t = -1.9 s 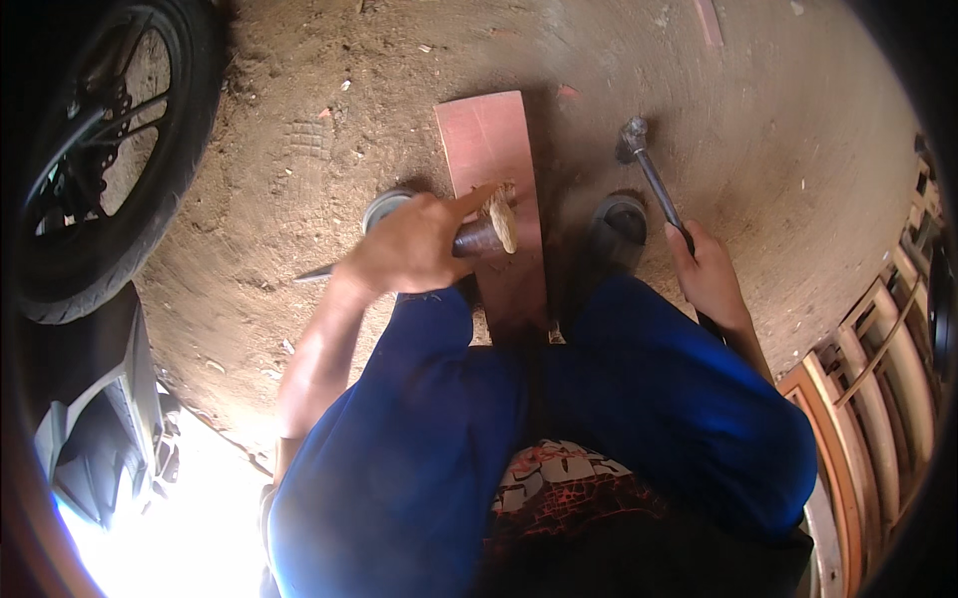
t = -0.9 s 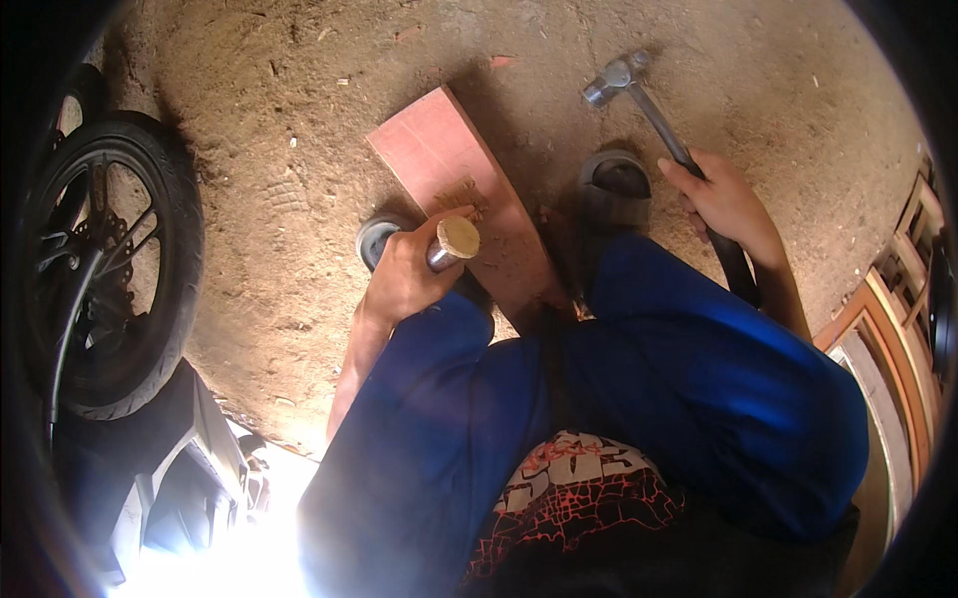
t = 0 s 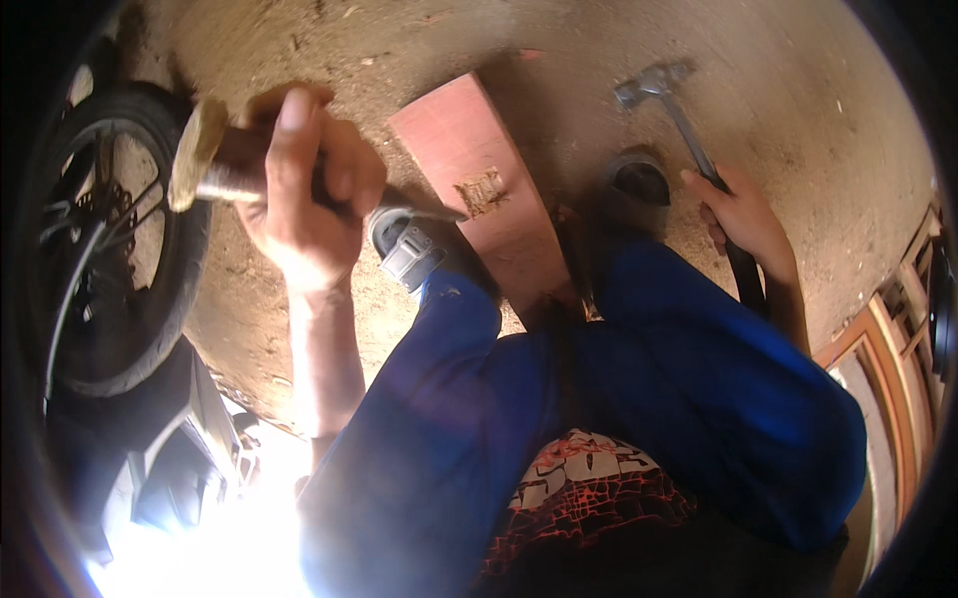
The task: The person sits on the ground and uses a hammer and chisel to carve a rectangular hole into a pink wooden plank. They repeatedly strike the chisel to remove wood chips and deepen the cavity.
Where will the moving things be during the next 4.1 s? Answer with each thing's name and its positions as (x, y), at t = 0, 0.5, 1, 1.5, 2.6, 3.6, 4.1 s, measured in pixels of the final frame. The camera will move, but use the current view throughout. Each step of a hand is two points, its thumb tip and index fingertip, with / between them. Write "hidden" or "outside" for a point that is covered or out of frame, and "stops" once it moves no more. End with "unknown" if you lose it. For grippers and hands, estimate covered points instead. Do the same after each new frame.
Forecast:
ball-peen hammer: (704, 164) (706, 158) (801, 31) hidden hidden hidden outside
wood-handled chisel: (314, 187) (393, 125) (440, 99) (470, 88) (464, 87) (479, 89) (471, 87)
left hand: (289, 110)/(331, 103) (400, 51)/(413, 59) (478, 18)/(474, 51) (488, 18)/(485, 33) (480, 22)/(484, 41) (500, 28)/(496, 47) (492, 25)/(494, 43)
right hand: (687, 176)/(707, 202) (693, 174)/(709, 193) (829, 88)/(796, 82) unknown

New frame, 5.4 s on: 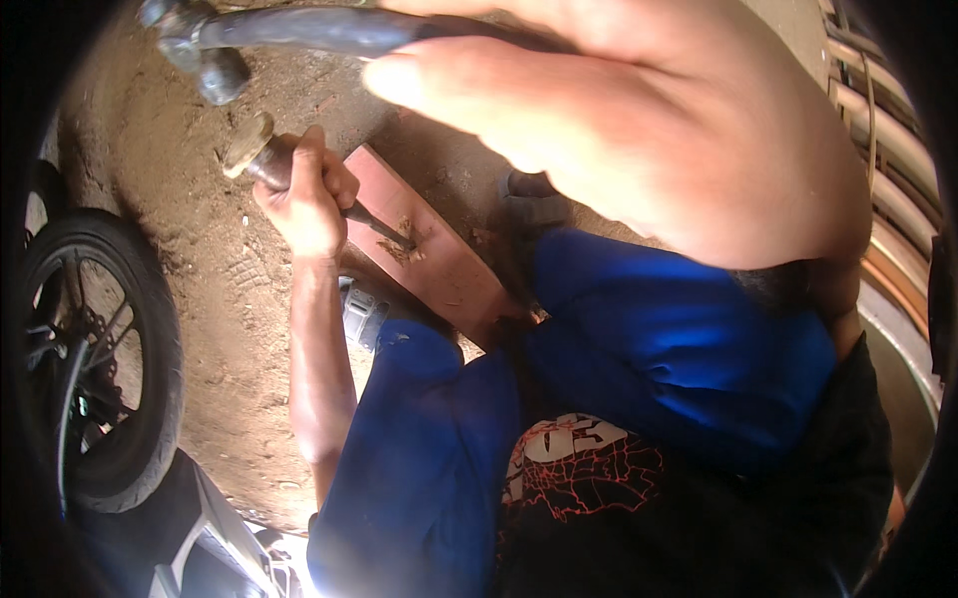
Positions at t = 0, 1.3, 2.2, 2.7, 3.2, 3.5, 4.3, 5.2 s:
ball-peen hammer: (374, 33) (432, 47) (526, 103) (524, 138) (529, 132) (537, 131) stops
wood-handled chisel: (319, 190) (334, 179) (364, 262) (392, 259) (376, 284) (356, 292) (349, 287) (342, 287)
left hand: (306, 132)/(312, 161) (322, 123)/(324, 151) (414, 254)/(404, 237) (414, 249)/(398, 236) (392, 261)/(379, 256) (381, 269)/(370, 266) (375, 268)/(376, 263) (373, 276)/(371, 264)
right hand: (440, 170)/(457, 191) (499, 132)/(494, 173) (525, 119)/(551, 146) (515, 151)/(536, 163) (521, 142)/(537, 157) (529, 140)/(550, 163) stops

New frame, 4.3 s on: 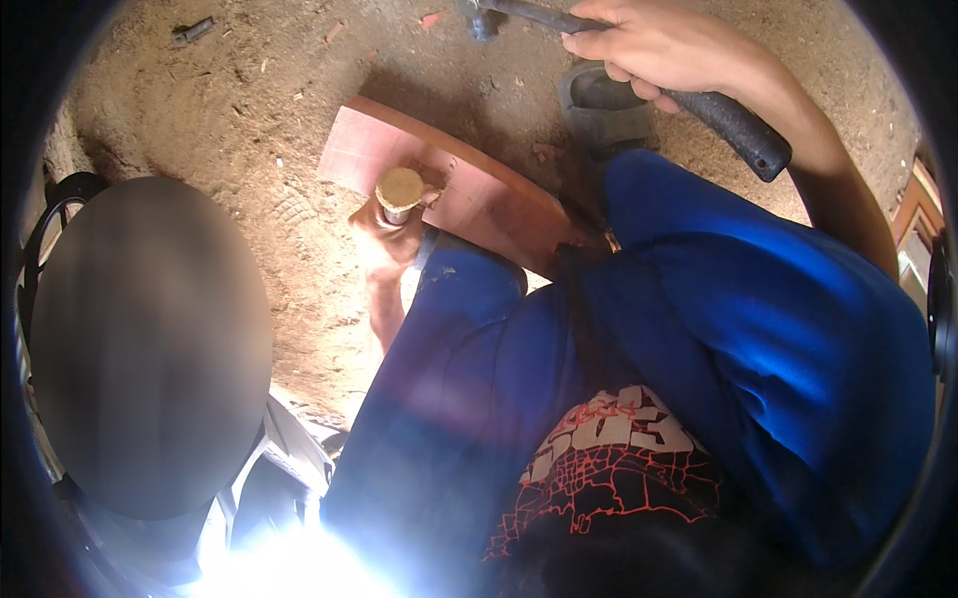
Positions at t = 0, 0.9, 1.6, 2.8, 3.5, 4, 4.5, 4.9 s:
ball-peen hammer: (584, 25) (592, 26) (595, 29) (604, 29) (598, 32) (621, 23) (636, 12) (602, 16)
wood-handled chisel: (394, 214) (387, 214) (413, 240) (569, 183) (537, 141) (551, 140) (553, 123) (550, 135)
left hand: (422, 191)/(423, 187) (422, 199)/(418, 188) (422, 203)/(416, 191) (661, 199)/(662, 175) (634, 141)/(625, 110) (624, 137)/(616, 107) (608, 104)/(598, 69) (607, 121)/(591, 96)
right hand: (573, 39)/(615, 68) (578, 36)/(613, 63) (571, 39)/(595, 51) (598, 43)/(614, 55) (608, 47)/(597, 39) (624, 45)/(616, 41) outside/(643, 20) (645, 67)/(609, 24)

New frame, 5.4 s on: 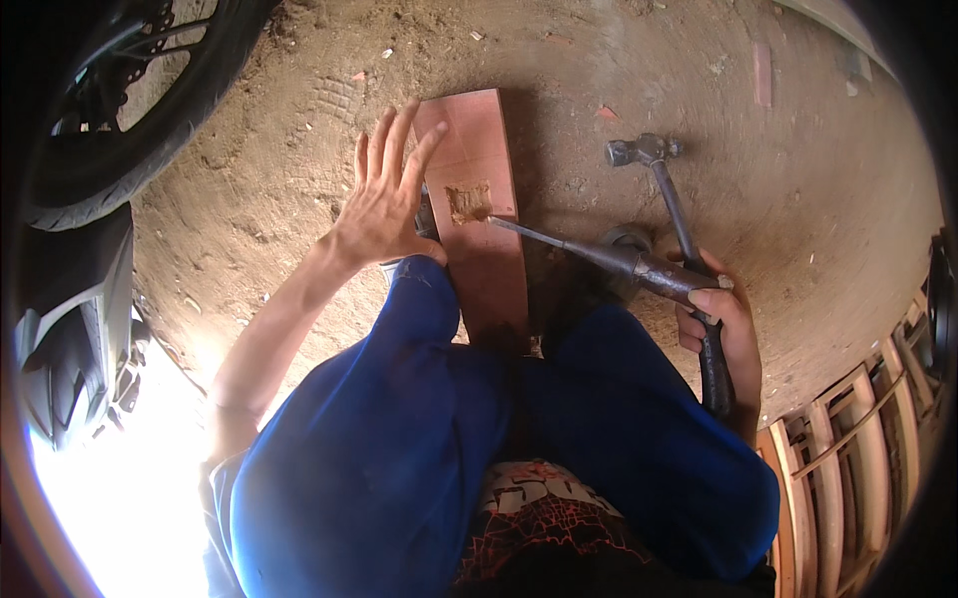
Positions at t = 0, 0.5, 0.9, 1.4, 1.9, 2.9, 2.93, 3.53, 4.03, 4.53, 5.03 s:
ball-peen hammer: (690, 251) (716, 230) (732, 238) (727, 249) (707, 244) (731, 231) (733, 231) (736, 229) (814, 360) (764, 350) (739, 355)
wood-handled chisel: (620, 260) (651, 221) (670, 230) (657, 234) (649, 238) (660, 217) (663, 217) (660, 217) (665, 205) (650, 205) (615, 194)
pink wooden plank: (477, 217) (477, 217) (489, 211) (520, 171) (532, 163) stops
left hand: (454, 248)/(452, 123) (450, 242)/(490, 117) (439, 195)/(529, 121) (516, 78)/(585, 81) (607, 257)/(666, 210) (677, 257)/(684, 222) (678, 258)/(684, 223) (679, 251)/(683, 219) (684, 232)/(690, 201) (670, 239)/(671, 210) (645, 234)/(651, 203)
right hand: (699, 296)/(678, 254) (732, 286)/(703, 235) (746, 304)/(718, 241) (742, 316)/(713, 258) (730, 296)/(694, 258) (752, 275)/(722, 236) (753, 276)/(724, 236) (770, 251)/(726, 243) (806, 370)/(789, 350) (766, 371)/(749, 361) (746, 380)/(730, 373)

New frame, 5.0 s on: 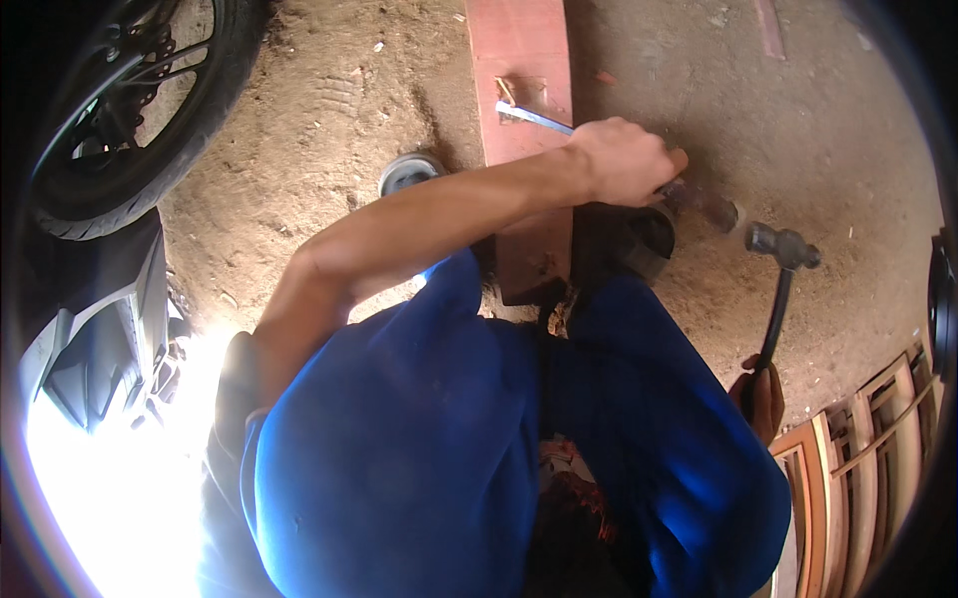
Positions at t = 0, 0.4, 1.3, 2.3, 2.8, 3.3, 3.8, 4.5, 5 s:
ball-peen hammer: (771, 336) (806, 349) (825, 346) (868, 312) (870, 302) (855, 297) (841, 302) (841, 310) (844, 315)
wood-handled chisel: (626, 161) (665, 182) (676, 138) (674, 135) (678, 143) (691, 168) (675, 153) stops
left hand: (660, 202)/(665, 169) (686, 217)/(692, 187) (714, 165)/(707, 135) (713, 160)/(705, 145) (714, 178)/(709, 140) (718, 195)/(730, 160) (701, 180)/(721, 151) (711, 172)/(723, 146) (710, 173)/(718, 144)
right hand: (778, 365)/(762, 357) (802, 370)/(787, 357) (819, 386)/(802, 361) (872, 335)/(850, 312) (879, 312)/(860, 288) (865, 319)/(844, 291) (850, 326)/(828, 302) (848, 330)/(829, 302) (853, 332)/(836, 306)

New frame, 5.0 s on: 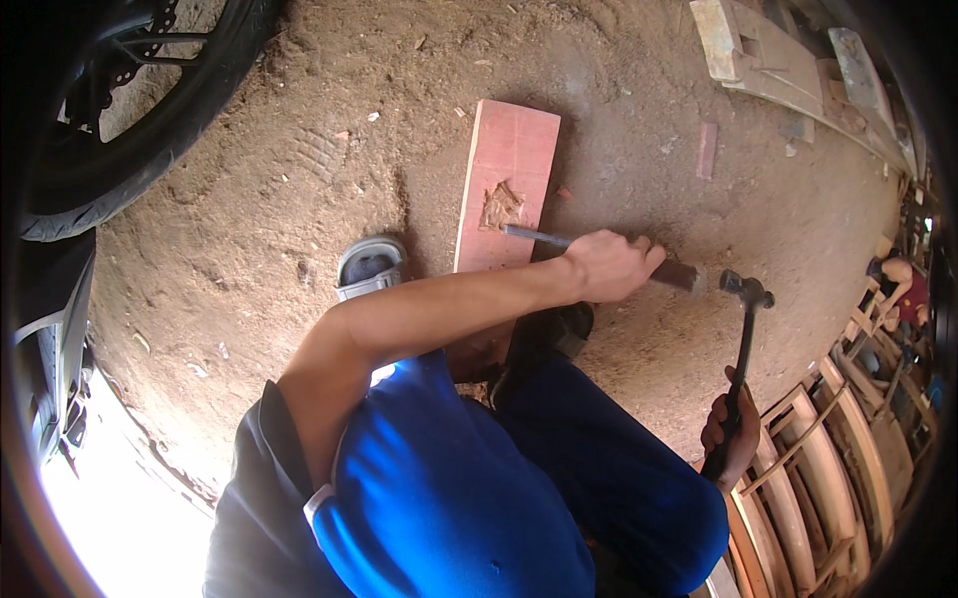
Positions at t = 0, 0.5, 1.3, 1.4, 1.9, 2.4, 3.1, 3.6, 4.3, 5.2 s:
ball-peen hammer: (739, 377) (742, 382) (713, 364) (696, 361) (682, 357) (680, 363) (678, 366) (709, 378) (758, 397) (790, 455)
wood-handled chisel: (611, 256) (603, 252) (604, 311) (596, 324) (539, 221) (491, 265) (502, 282) (509, 301) (566, 314) (591, 273)
left hand: (636, 277)/(645, 254) (627, 272)/(636, 253) (616, 340)/(634, 323) (601, 350)/(622, 335) (557, 271)/(582, 220) (512, 272)/(499, 226) (519, 298)/(522, 263) (520, 318)/(540, 291) (577, 339)/(608, 321) (637, 305)/(632, 284)
right hand: (748, 388)/(732, 371) (746, 391)/(732, 374) (720, 378)/(705, 361) (706, 373)/(687, 356) (687, 371)/(667, 350) (683, 375)/(665, 351) (681, 379)/(665, 357) unknown

